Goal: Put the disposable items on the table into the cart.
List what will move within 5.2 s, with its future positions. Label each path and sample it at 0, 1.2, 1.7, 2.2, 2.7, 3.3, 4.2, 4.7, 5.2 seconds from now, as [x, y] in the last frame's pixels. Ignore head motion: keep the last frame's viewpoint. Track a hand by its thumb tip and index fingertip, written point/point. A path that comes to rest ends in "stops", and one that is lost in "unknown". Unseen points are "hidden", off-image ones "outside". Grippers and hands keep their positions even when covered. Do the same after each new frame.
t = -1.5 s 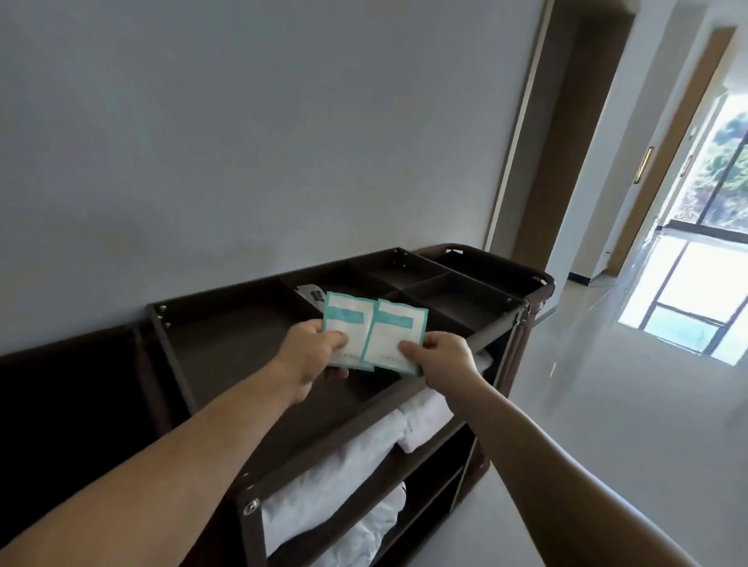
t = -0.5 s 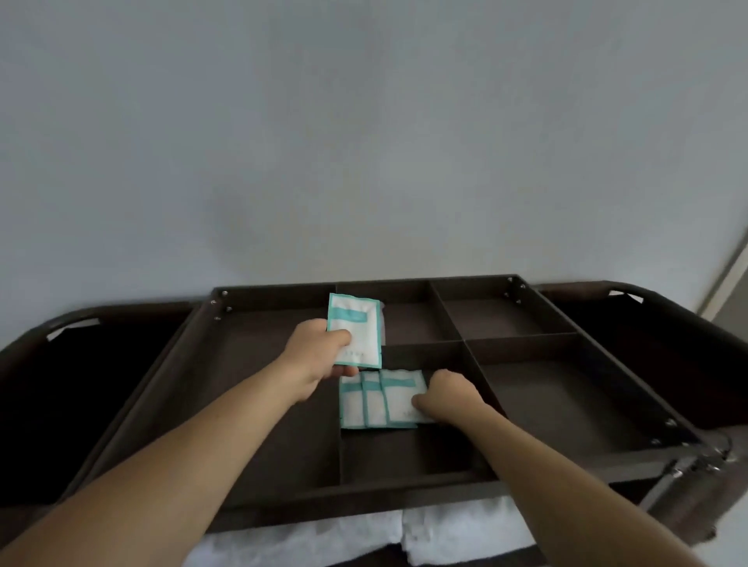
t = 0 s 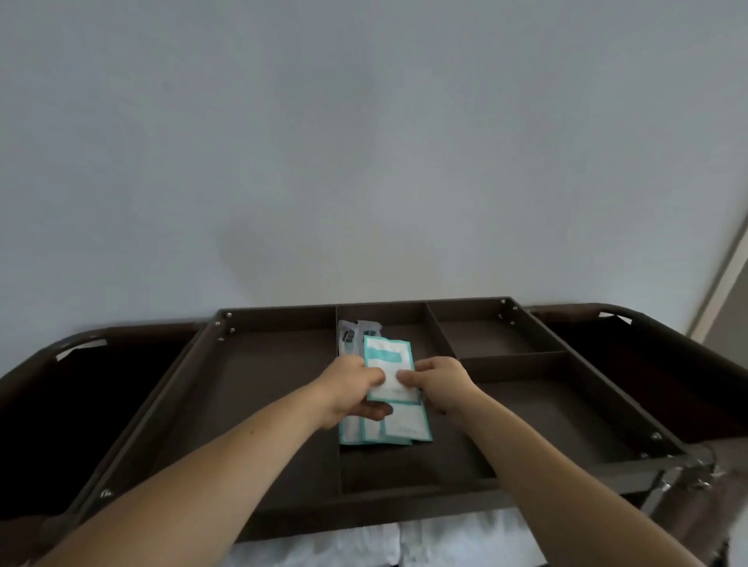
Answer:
square white and teal packet: [392, 369] [415, 418] stops
long flat white and teal packet: hidden hidden hidden hidden hidden outside outside outside [17, 485]
left hand: [382, 380]/[390, 376] [238, 387]/[235, 385] outside outside outside outside outside outside outside
right hand: [399, 375]/[406, 375] [345, 368]/[364, 353] outside outside outside outside [24, 494]/[44, 478] outside [32, 513]/[31, 501]

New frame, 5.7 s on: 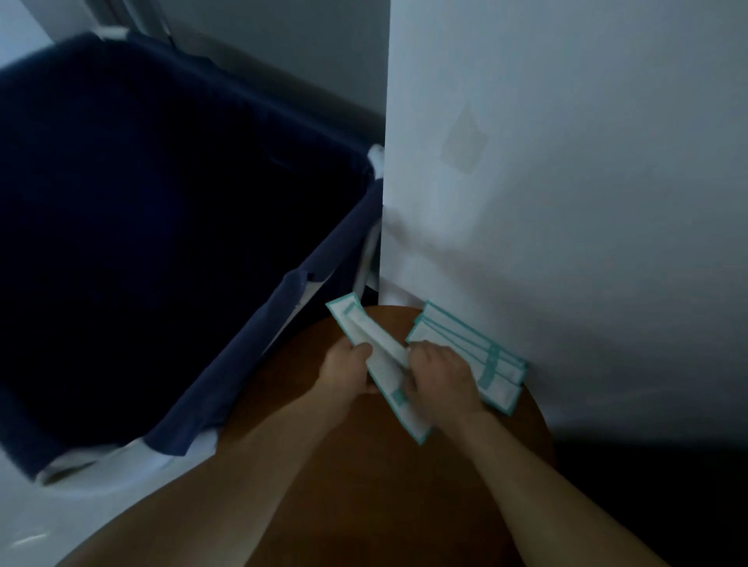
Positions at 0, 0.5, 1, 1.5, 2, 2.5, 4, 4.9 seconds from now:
long flat white and teal packet: [379, 369] [284, 475] outside hidden hidden hidden hidden hidden
long flat white and teal packet: [403, 355] [311, 497] hidden hidden hidden hidden hidden hidden
left hand: [367, 350]/[372, 342] [308, 419]/[327, 412] outside unknown
right hand: [413, 402]/[416, 378] [298, 519]/[336, 501] outside unknown

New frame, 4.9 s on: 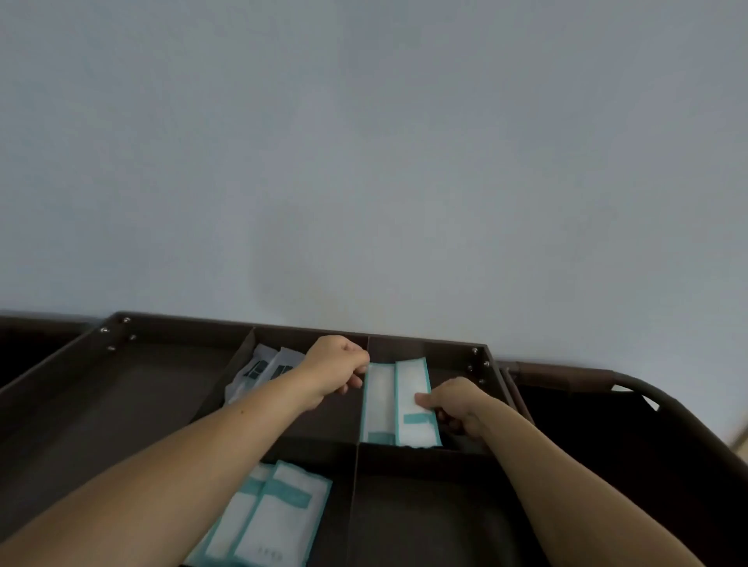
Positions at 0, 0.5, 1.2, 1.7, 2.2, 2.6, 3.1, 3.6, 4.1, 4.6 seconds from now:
long flat white and teal packet: [416, 403] [404, 406] [406, 392] stops
left hand: [362, 361]/[367, 363] [342, 364]/[347, 363] [176, 413]/[154, 390] unknown
right hand: [415, 402]/[425, 411] [405, 415]/[426, 413] [225, 412]/[258, 365] outside unknown

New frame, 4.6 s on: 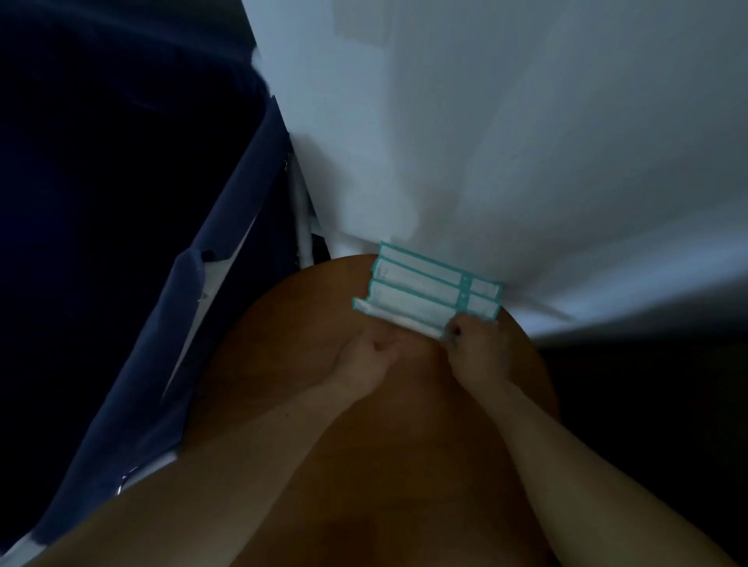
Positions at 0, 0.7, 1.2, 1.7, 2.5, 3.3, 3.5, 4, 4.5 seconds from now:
long white and teal packet: [414, 324] [368, 360] [344, 386] [259, 519] hidden hidden hidden hidden hidden
long white and teal packet: [423, 307] [419, 312] [419, 363] [386, 449] hidden hidden hidden hidden hidden
left hand: [404, 348]/[394, 349] [365, 347]/[367, 342] [346, 373]/[347, 367] [274, 456]/[274, 449] unknown
right hand: [445, 339]/[447, 334] [439, 315]/[449, 293] [423, 374]/[431, 359] [374, 463]/[395, 446] unknown

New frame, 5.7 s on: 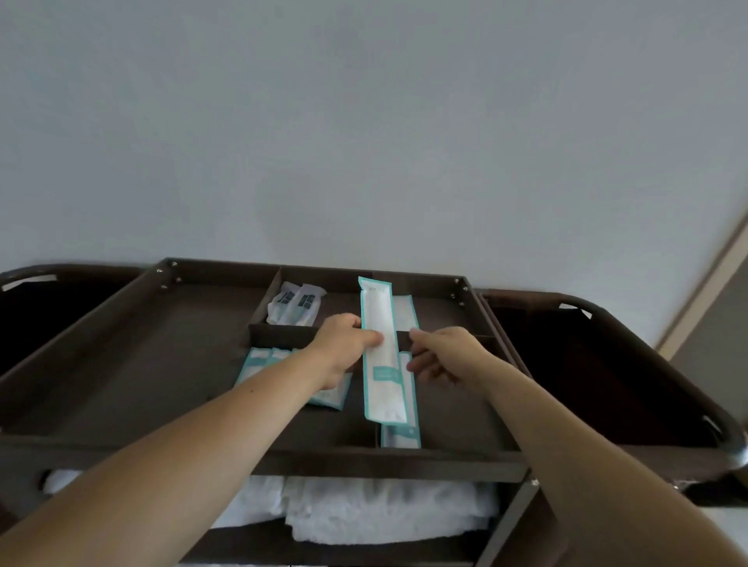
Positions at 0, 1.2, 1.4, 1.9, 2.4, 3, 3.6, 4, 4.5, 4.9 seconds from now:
long white and teal packet: [382, 351] [425, 399] [421, 388] stops
left hand: [381, 338]/[378, 332] [371, 341]/[371, 344] [371, 341]/[363, 332] [195, 388]/[164, 360] outside outside outside outside outside outside
right hand: [410, 334]/[413, 356] [421, 409]/[447, 397] [410, 369]/[432, 364] [232, 389]/[256, 341] outside outside outside outside outside outside/[19, 406]

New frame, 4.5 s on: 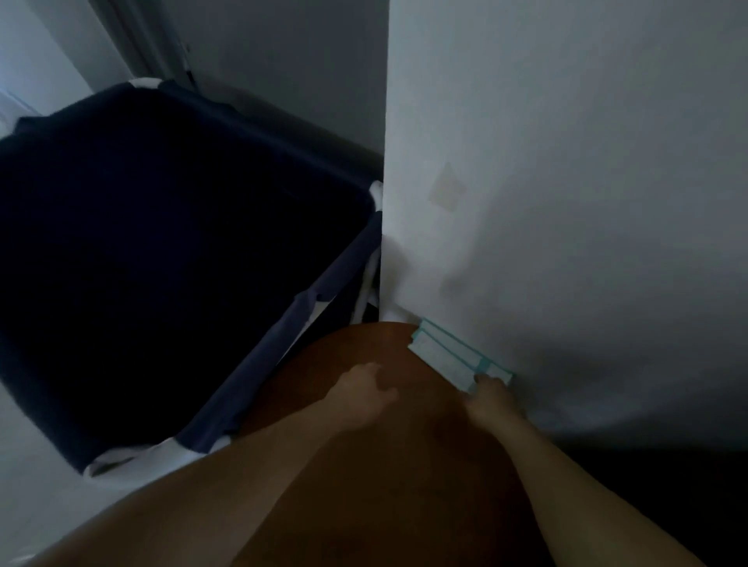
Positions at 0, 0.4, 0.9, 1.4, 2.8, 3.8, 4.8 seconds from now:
long white and teal packet: [450, 364] [450, 368] [408, 384] [397, 386] [460, 496] hidden hidden
long white and teal packet: [465, 352] [465, 352] [465, 352] [452, 360] outside hidden hidden
left hand: [397, 386]/[383, 371] [412, 384]/[405, 381] [411, 378]/[411, 375] [398, 375]/[397, 372] [471, 560]/[464, 523] unknown
right hand: [458, 391]/[474, 390] [463, 393]/[481, 381] [402, 404]/[410, 401] [460, 371]/[469, 361] outside unknown

